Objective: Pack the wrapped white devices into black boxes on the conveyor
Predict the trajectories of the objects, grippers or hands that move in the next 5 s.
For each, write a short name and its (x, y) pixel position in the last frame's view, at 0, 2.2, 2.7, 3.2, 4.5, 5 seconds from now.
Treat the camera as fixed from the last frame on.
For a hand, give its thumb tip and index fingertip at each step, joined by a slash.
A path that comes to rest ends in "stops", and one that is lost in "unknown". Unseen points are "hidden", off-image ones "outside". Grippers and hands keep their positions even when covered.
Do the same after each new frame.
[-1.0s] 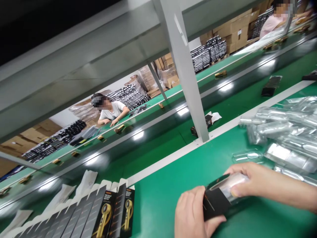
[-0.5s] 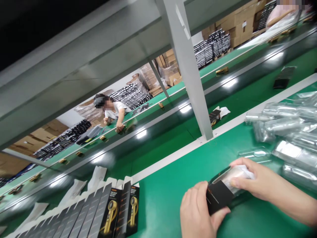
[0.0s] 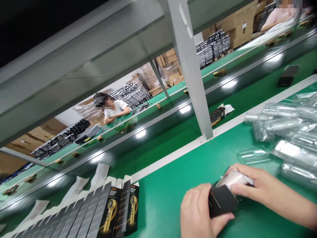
black product box: (220, 200) (216, 112) stops
black product box: (132, 208) (132, 208) (132, 208) (132, 208) (133, 207) (195, 175)
wrapped white device: (100, 177) hidden (154, 168) (189, 197) hidden hidden
clear plastic tray: (254, 156) hidden hidden (207, 187) hidden hidden

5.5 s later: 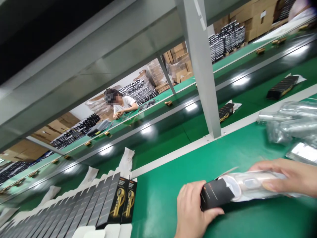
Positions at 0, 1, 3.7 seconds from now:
black product box: (216, 193) (175, 136) (191, 130)
wrapped white device: (125, 162) (125, 162) (194, 171)
left hand: (228, 217)/(206, 184) (174, 140)/(170, 136) (182, 173)/(190, 164)
right hand: (255, 179)/(253, 174) (300, 133)/(279, 117) (211, 188)/(204, 173)

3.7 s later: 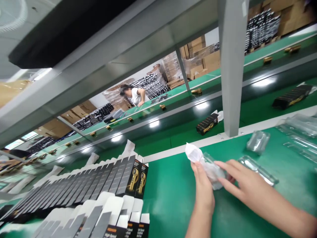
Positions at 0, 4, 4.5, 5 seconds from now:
wrapped white device: (128, 149) (159, 139) (169, 139) (207, 161)
left hand: (195, 162)/(201, 156) (161, 133)/(157, 133) (172, 140)/(170, 137) (199, 158)/(200, 155)

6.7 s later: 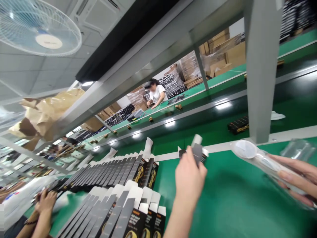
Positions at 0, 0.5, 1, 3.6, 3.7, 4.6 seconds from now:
black product box: (197, 153) (231, 179) (268, 212) (230, 119) stops
black product box: (184, 155) (199, 182) stops
wrapped white device: (148, 147) (148, 147) (148, 147) hidden (181, 131) (259, 178)
clear plastic tray: hidden hidden hidden hidden outside (287, 174)
left hand: (195, 164)/(187, 148) (237, 196)/(222, 172) outside/(254, 198) unknown

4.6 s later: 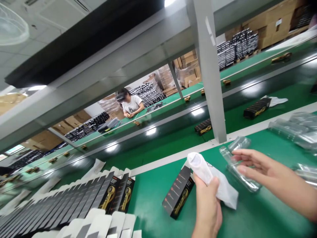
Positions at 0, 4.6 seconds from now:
wrapped white device: (94, 170) (123, 162)
left hand: (219, 178)/(202, 164) (133, 153)/(128, 153)

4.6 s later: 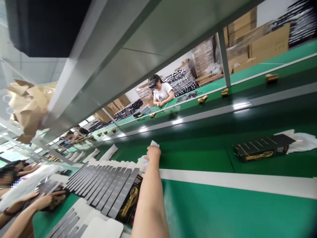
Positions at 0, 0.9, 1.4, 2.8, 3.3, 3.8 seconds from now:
wrapped white device: (150, 154) outside outside hidden hidden hidden
black product box: hidden (149, 213) (149, 213) (149, 213) (168, 206) (189, 198)
left hand: (160, 146)/(156, 145) outside/(288, 235) outside (188, 192)/(177, 178) unknown

